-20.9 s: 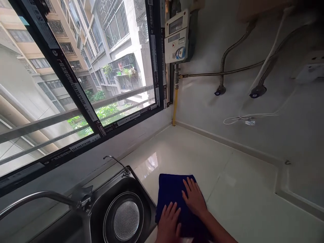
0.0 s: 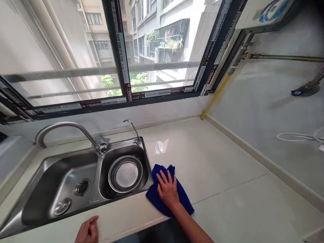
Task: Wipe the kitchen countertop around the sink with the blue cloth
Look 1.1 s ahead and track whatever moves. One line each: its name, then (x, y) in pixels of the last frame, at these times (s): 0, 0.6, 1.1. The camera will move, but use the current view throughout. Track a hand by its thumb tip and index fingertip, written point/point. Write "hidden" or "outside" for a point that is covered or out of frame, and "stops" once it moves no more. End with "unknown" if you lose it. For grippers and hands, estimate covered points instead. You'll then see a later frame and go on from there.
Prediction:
blue cloth: (169, 191) (206, 196) (162, 201)
right hand: (160, 185)/(157, 173) (199, 187)/(199, 178) (157, 191)/(159, 181)

